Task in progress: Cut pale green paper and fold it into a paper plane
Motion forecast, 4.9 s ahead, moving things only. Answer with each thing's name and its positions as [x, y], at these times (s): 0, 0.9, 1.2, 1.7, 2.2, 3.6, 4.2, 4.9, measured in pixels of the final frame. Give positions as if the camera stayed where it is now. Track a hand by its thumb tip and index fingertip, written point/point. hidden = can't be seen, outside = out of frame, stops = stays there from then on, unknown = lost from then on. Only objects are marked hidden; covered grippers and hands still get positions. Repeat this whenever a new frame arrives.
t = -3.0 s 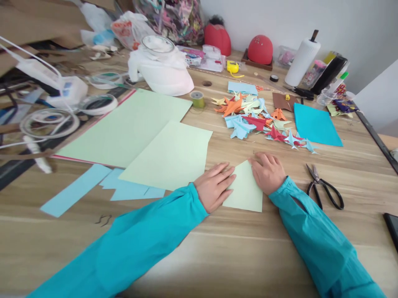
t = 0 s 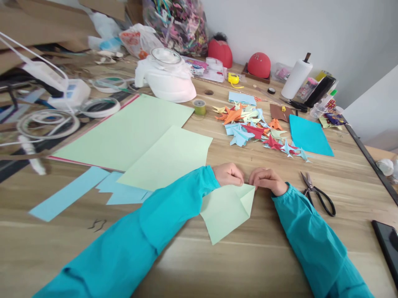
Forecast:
small pale green folded paper: [226, 209] [224, 213] [229, 213] [245, 208] [239, 208] [238, 219] [244, 206] [248, 204]
left hand: [244, 186]/[238, 189] [245, 187]/[243, 191] [245, 185]/[242, 190] [241, 181]/[236, 186] [250, 184]/[243, 187] [248, 184]/[245, 188] [244, 174]/[239, 178] [246, 173]/[242, 178]
right hand: [254, 183]/[257, 192] [249, 186]/[252, 193] [248, 186]/[253, 190] [263, 175]/[265, 181] [256, 178]/[260, 182] [245, 188]/[252, 193] [254, 183]/[258, 189] [246, 179]/[249, 183]

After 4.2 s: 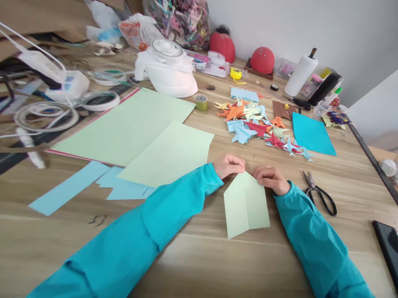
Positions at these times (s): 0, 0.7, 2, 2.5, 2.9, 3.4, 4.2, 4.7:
small pale green folded paper: [246, 204] [250, 202] [261, 211] [253, 188] [244, 189] [248, 195] [243, 204] [248, 189]
left hand: [246, 172]/[241, 176] [248, 171]/[244, 176] [250, 180]/[246, 182] [250, 159]/[245, 161] [253, 172]/[250, 172] [249, 172]/[244, 178] [255, 183]/[235, 178] [255, 169]/[246, 174]
right hand: [256, 181]/[260, 188] [248, 177]/[250, 181] [247, 186]/[256, 189] [258, 166]/[257, 177] [253, 173]/[253, 173] [258, 165]/[258, 173] [249, 172]/[254, 182] [256, 167]/[257, 173]

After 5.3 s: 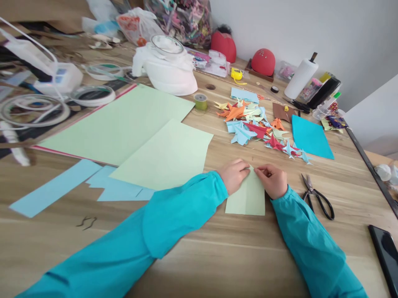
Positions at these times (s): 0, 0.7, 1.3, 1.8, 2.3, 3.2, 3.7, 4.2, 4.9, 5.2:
right hand: [256, 169]/[256, 172] [255, 176]/[260, 177] [257, 177]/[259, 177] [259, 178]/[260, 185] [250, 187]/[245, 184] [257, 182]/[248, 178] [256, 183]/[247, 175] [253, 187]/[246, 178] stops

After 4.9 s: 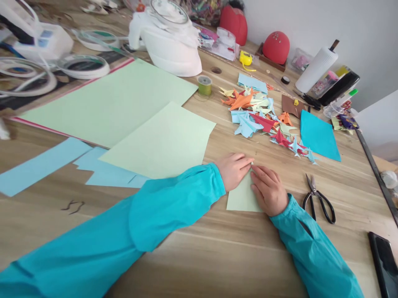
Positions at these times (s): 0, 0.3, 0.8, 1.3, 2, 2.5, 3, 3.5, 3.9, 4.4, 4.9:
left hand: [249, 169]/[251, 166] [252, 173]/[254, 163] [250, 170]/[253, 164] [250, 172]/[253, 166] [249, 171]/[253, 166] [250, 171]/[254, 164] [249, 171]/[253, 164] [249, 171]/[253, 164] [249, 171]/[253, 163] [249, 173]/[253, 163] [251, 178]/[253, 163]
right hand: [253, 185]/[247, 175] [253, 185]/[247, 174] [255, 193]/[249, 181] [255, 193]/[249, 179] stops

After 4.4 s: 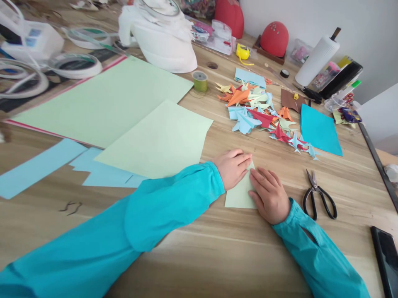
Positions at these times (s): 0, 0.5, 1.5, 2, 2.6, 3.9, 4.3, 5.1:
right hand: [252, 191]/[247, 177] [251, 191]/[247, 176] [251, 192]/[247, 176] [251, 192]/[247, 177] [251, 192]/[247, 177] [237, 196]/[253, 170] [250, 220]/[260, 192] [240, 180]/[253, 162]

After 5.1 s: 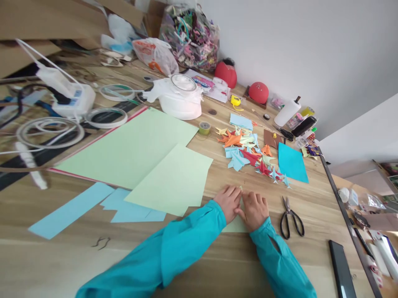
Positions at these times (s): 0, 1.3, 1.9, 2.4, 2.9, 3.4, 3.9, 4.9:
left hand: [239, 204]/[243, 193] [240, 204]/[241, 203] [240, 203]/[240, 202] [241, 202]/[241, 199] [237, 207]/[239, 201] [237, 207]/[238, 201] [239, 203]/[240, 196] [238, 205]/[238, 206]
right hand: [233, 209]/[242, 193] [244, 199]/[240, 188] [246, 194]/[243, 188] [244, 195]/[241, 188] [242, 197]/[241, 188] stops

